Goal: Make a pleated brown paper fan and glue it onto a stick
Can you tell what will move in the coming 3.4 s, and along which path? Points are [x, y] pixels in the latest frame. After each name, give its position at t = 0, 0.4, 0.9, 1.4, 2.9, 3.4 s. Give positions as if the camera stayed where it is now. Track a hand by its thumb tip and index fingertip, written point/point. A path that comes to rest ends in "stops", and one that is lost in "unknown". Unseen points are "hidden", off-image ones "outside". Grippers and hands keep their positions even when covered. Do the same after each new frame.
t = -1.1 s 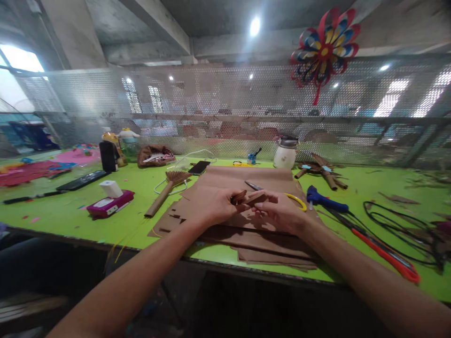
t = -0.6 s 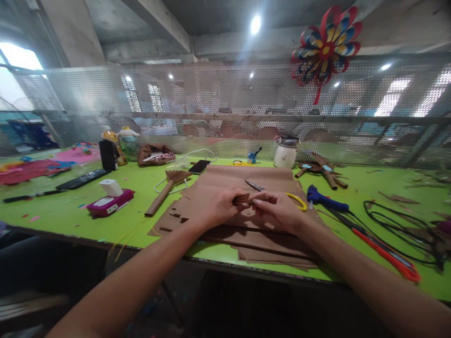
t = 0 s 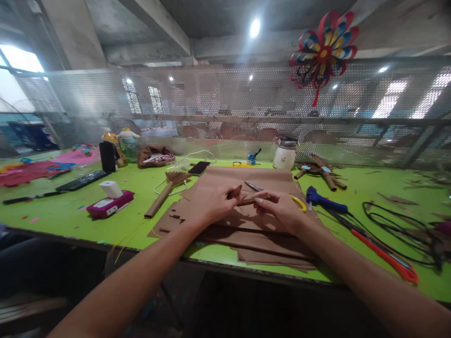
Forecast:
left hand: [245, 195]/[239, 203] [249, 207]/[245, 211] [249, 210]/[247, 213] [249, 210]/[247, 213] [249, 197]/[245, 205] [248, 203]/[246, 204]
right hand: [257, 201]/[252, 200] [258, 202]/[255, 202] [256, 204]/[254, 203] [256, 204]/[251, 202] [253, 206]/[251, 209] [262, 198]/[263, 200]

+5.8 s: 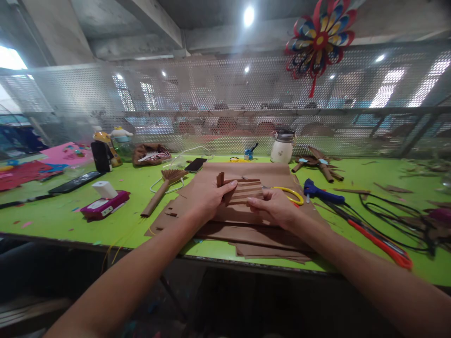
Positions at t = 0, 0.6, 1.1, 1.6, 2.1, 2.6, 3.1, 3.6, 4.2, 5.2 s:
pleated brown paper: [246, 192] [248, 191] [248, 192] [249, 198] [250, 196] [256, 218] [251, 217] [246, 211] [230, 191] [232, 194]
brown rolled paper stick: [222, 182] [222, 181] [222, 182] [228, 185] [224, 183] [232, 190] [230, 188] [226, 186] [208, 175] [211, 176]
scissors with red and yellow handles: [273, 192] [273, 192] [273, 192] [273, 192] [273, 192] [273, 192] [273, 196] [272, 193] [273, 193] [268, 200]
right hand: [249, 202]/[254, 210] [249, 202]/[254, 206] [250, 202]/[253, 206] [256, 190]/[260, 196] [261, 185]/[268, 198] [249, 196]/[252, 203] [271, 187]/[274, 192] [284, 200]/[273, 191] [272, 206]/[269, 192] [267, 211]/[265, 199]

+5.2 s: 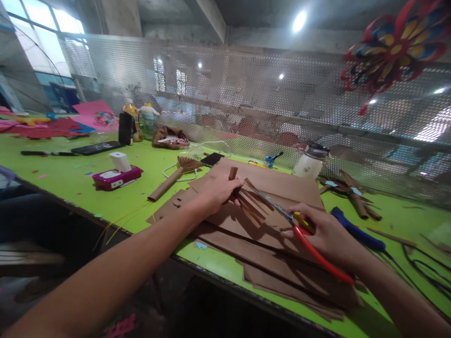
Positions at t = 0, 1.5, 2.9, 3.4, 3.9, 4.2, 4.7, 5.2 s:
pleated brown paper: [252, 202] [254, 205] [256, 206] [258, 205] [260, 201] [259, 189] [273, 198] [265, 196]
brown rolled paper stick: [233, 175] [235, 176] [236, 176] [236, 176] [234, 175] [231, 175] [244, 185] [245, 186]
scissors with red and yellow handles: [293, 220] [291, 220] [291, 219] [291, 219] [321, 201] [314, 201] [306, 195] [303, 195]
left hand: [245, 182]/[240, 190] [248, 185]/[245, 192] [249, 185]/[246, 192] [249, 185]/[246, 191] [250, 182]/[244, 188] [246, 181]/[241, 182] [260, 195]/[255, 197] [262, 194]/[258, 201]
right hand: [289, 233]/[288, 218] [289, 232]/[287, 218] [289, 231]/[287, 216] [290, 230]/[286, 216] [307, 202]/[308, 200] [309, 199]/[303, 201] [292, 204]/[293, 190] [290, 201]/[289, 187]

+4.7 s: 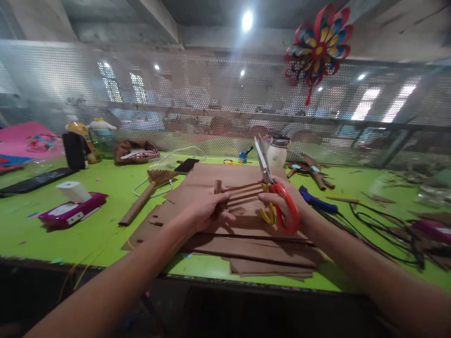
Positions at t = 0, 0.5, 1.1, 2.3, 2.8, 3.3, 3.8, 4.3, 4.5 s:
pleated brown paper: [245, 194] [238, 195] [236, 185] [241, 153] [238, 158] [236, 159] stops
brown rolled paper stick: [218, 189] [218, 189] [211, 184] [212, 159] [211, 162] [208, 162] stops
scissors with red and yellow handles: [271, 186] [269, 186] [272, 187] [261, 190] [261, 192] [261, 195] stops
left hand: [233, 195]/[229, 197] [235, 193]/[234, 200] [229, 187]/[234, 187] [231, 156]/[237, 157] [230, 160]/[234, 162] [228, 160]/[231, 162] [227, 160]/[230, 162] stops
right hand: [261, 196]/[261, 183] [259, 194]/[258, 181] [261, 193]/[262, 179] [252, 195]/[251, 192] [252, 199]/[250, 196] [253, 200]/[250, 196] [253, 200]/[249, 195] [253, 199]/[250, 199] [252, 199]/[252, 205]

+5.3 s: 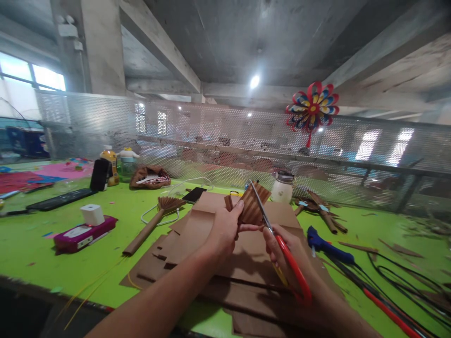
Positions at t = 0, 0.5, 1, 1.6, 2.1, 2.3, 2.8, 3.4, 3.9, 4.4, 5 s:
pleated brown paper: [252, 204] [254, 205] [253, 206] [253, 207] [253, 207] [251, 209] [251, 208] [240, 201] [261, 213] [270, 229] [267, 227]
brown rolled paper stick: [229, 204] [230, 205] [230, 205] [230, 206] [230, 205] [229, 205] [229, 204] [223, 197] [238, 205] [253, 219] [252, 219]
scissors with red and yellow handles: [273, 233] [272, 232] [272, 232] [273, 232] [273, 233] [274, 234] [282, 223] [268, 243] [281, 258] stops
left hand: [247, 203]/[250, 205] [248, 204]/[253, 207] [249, 204]/[254, 208] [248, 206]/[255, 212] [248, 207]/[254, 213] [247, 208]/[254, 213] [247, 205]/[250, 212] [241, 203]/[236, 203] [257, 216]/[251, 217] [268, 226]/[267, 236] [268, 226]/[267, 234]
right hand: [266, 232]/[259, 234] [267, 231]/[259, 231] [266, 231]/[260, 236] [264, 232]/[261, 238] [266, 232]/[260, 238] [264, 233]/[261, 238] [270, 225]/[273, 223] [270, 248]/[267, 238] [273, 227]/[270, 209] [276, 223]/[272, 228] [273, 228]/[272, 233]

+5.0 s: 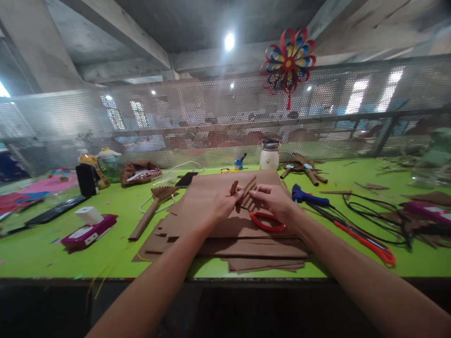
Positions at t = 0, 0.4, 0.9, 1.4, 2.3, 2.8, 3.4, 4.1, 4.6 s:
brown rolled paper stick: [233, 190] [240, 195] [236, 191] [241, 199] [241, 197] [243, 197] [240, 197] [239, 196] hidden
left hand: [247, 192]/[249, 199] [247, 198]/[250, 205] [250, 197]/[251, 207] [251, 198]/[251, 208] [246, 201]/[250, 206] [251, 202]/[254, 207] [248, 201]/[253, 204] [249, 199]/[253, 205] unknown
right hand: [252, 193]/[253, 198] [251, 194]/[251, 198] [251, 195]/[248, 194] [253, 191]/[255, 195] [251, 196]/[253, 200] [250, 195]/[252, 200] [248, 199]/[251, 205] stops

